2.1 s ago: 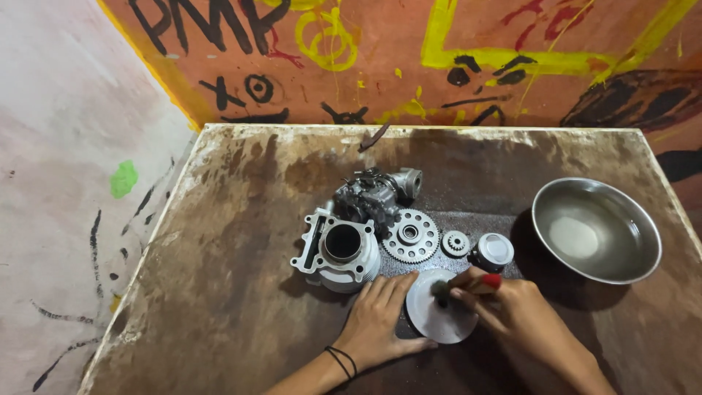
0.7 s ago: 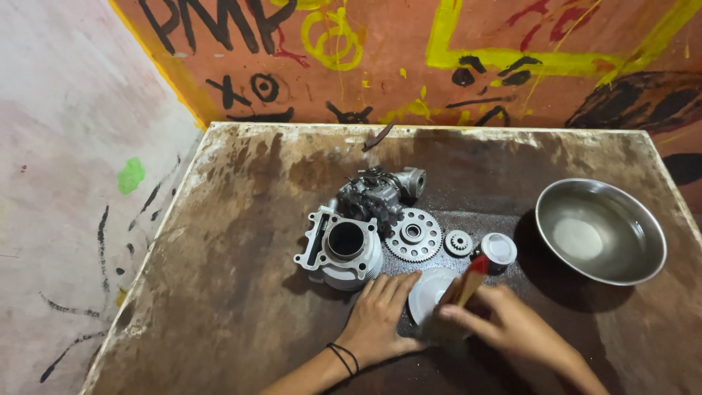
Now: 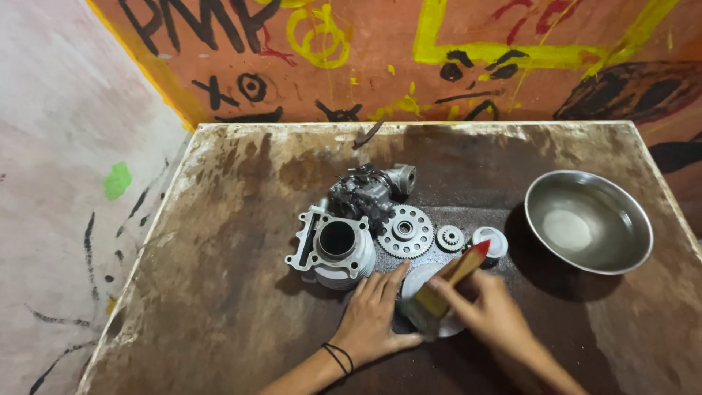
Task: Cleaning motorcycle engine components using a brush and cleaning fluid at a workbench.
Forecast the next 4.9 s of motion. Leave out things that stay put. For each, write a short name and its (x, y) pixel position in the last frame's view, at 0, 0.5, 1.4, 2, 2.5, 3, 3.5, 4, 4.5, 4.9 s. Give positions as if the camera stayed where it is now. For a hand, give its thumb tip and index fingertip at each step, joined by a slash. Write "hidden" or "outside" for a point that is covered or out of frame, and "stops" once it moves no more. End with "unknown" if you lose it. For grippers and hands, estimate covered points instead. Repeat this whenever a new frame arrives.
wooden paintbrush with red tip: (448, 283) (474, 258) (476, 257) (462, 269) (458, 273) (471, 268) (466, 275) (446, 285) (486, 246) (485, 248)
smooth silver pulley disc: (435, 298) (436, 297) (437, 299) (452, 291) (453, 291) (455, 291) (442, 305) stops
right hand: (439, 286)/(442, 276) (463, 259)/(462, 257) (463, 252)/(468, 254) (452, 265)/(455, 263) (449, 274)/(451, 266) (457, 281)/(457, 270) (460, 272)/(459, 266) (437, 280)/(444, 279) (469, 246)/(473, 246) (478, 240)/(479, 240)

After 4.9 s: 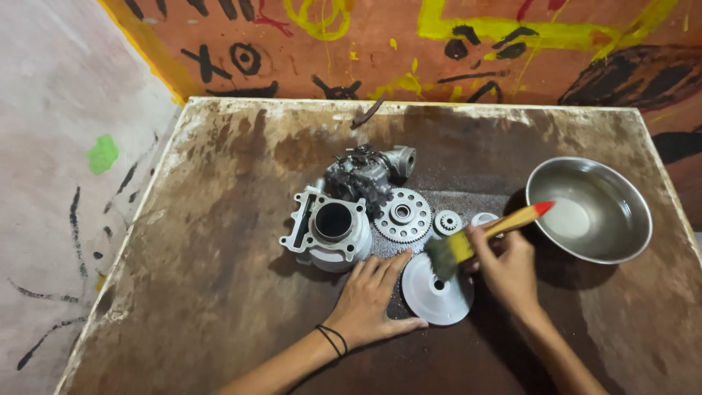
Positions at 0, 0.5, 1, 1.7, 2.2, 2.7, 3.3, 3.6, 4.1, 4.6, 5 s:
wooden paintbrush with red tip: (483, 233) (450, 259) (479, 237) (478, 259) (499, 227) (474, 249) (472, 251) (452, 278) (471, 265) (462, 284) (475, 249)
smooth silver pulley disc: (438, 286) (437, 286) (437, 286) (437, 288) (440, 268) (440, 271) (439, 272) (429, 289) (428, 288) (427, 286) (424, 281)
right hand: (477, 225)/(478, 225) (437, 262)/(441, 259) (468, 248)/(465, 243) (471, 252)/(467, 252) (489, 235)/(482, 232) (459, 261)/(455, 253) (463, 253)/(459, 248) (443, 279)/(440, 272) (460, 286)/(455, 274) (456, 287)/(449, 277) (466, 268)/(458, 261)

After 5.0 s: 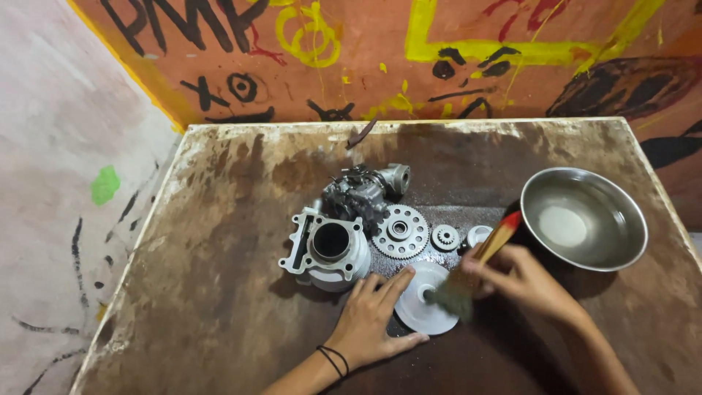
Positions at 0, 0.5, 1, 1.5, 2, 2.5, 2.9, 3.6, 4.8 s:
wooden paintbrush with red tip: (476, 264) (472, 287) (471, 276) (465, 267) (457, 285) (472, 289) (481, 261) (459, 273) (426, 321)
left hand: (424, 341)/(408, 267) (425, 341)/(410, 269) (424, 342)/(411, 269) (425, 342)/(411, 268) (425, 344)/(410, 268) (426, 342)/(413, 279) (426, 340)/(414, 282) (427, 347)/(415, 281) (426, 357)/(406, 263)
right hand: (468, 283)/(460, 276) (463, 291)/(457, 284) (464, 269)/(457, 263) (454, 277)/(450, 270) (442, 310)/(438, 293) (459, 299)/(457, 289) (463, 283)/(458, 274) (458, 283)/(459, 268) (443, 320)/(427, 298)

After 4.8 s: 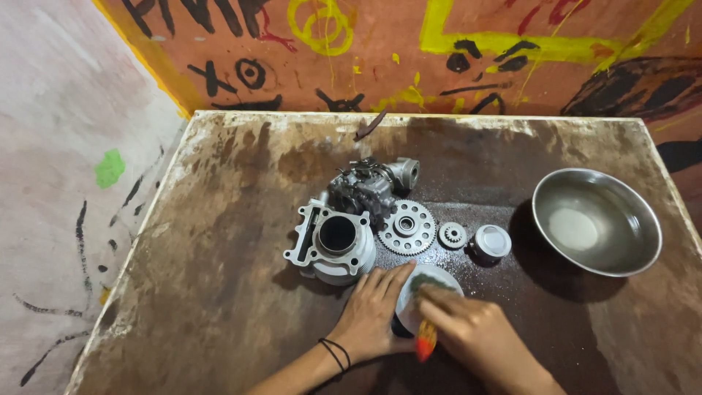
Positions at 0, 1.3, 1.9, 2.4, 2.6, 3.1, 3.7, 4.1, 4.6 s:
wooden paintbrush with red tip: (428, 318) (427, 314) (418, 329) (414, 332) (427, 329) (446, 325) (459, 342) (479, 313) (474, 337)
left hand: (427, 355)/(410, 260) (427, 351)/(409, 257) (413, 347)/(410, 259) (427, 345)/(409, 257) (426, 352)/(410, 259) (430, 351)/(411, 259) (423, 350)/(412, 261) stops
right hand: (445, 319)/(429, 296) (440, 315)/(419, 289) (423, 336)/(411, 315) (431, 361)/(408, 335) (440, 335)/(421, 313) (448, 355)/(429, 337) (465, 371)/(444, 356) (469, 332)/(455, 318) (469, 349)/(447, 329)

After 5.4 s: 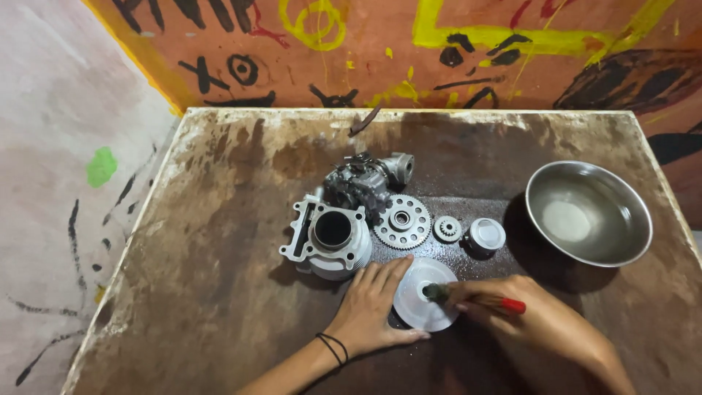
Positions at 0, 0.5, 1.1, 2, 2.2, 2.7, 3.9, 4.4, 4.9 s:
wooden paintbrush with red tip: (476, 300) (477, 299) (461, 303) (441, 327) (435, 324) (421, 343) (414, 339) (429, 316) (447, 293)
left hand: (424, 339)/(407, 256) (421, 339)/(405, 254) (422, 341)/(406, 255) (427, 341)/(406, 255) (425, 342)/(404, 255) (416, 340)/(408, 258) (403, 327)/(405, 257) (420, 340)/(406, 256) (424, 343)/(404, 256)
right hand: (465, 323)/(449, 310) (461, 319)/(449, 313) (454, 325)/(439, 311) (463, 351)/(426, 310) (438, 352)/(414, 319) (442, 363)/(414, 336) (431, 347)/(412, 326) (440, 326)/(423, 299) (428, 349)/(412, 328)

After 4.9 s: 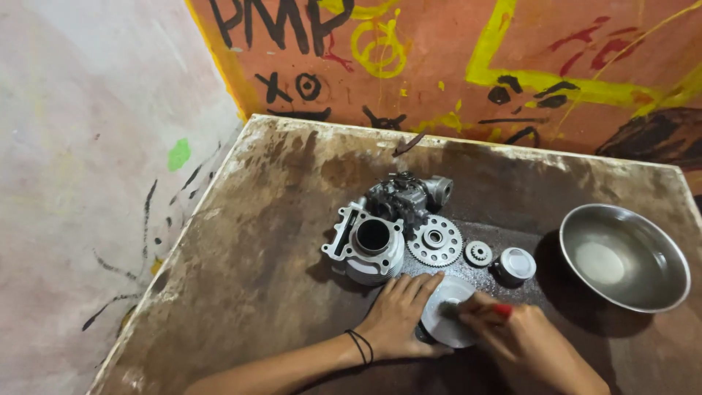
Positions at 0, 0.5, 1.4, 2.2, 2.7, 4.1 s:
wooden paintbrush with red tip: (474, 312) (485, 316) (507, 280) (460, 299) (450, 324) (459, 307)
right hand: (450, 362)/(437, 340) (472, 335)/(464, 327) (493, 296)/(488, 287) (469, 312)/(458, 284) (453, 334)/(435, 312) (458, 320)/(446, 292)

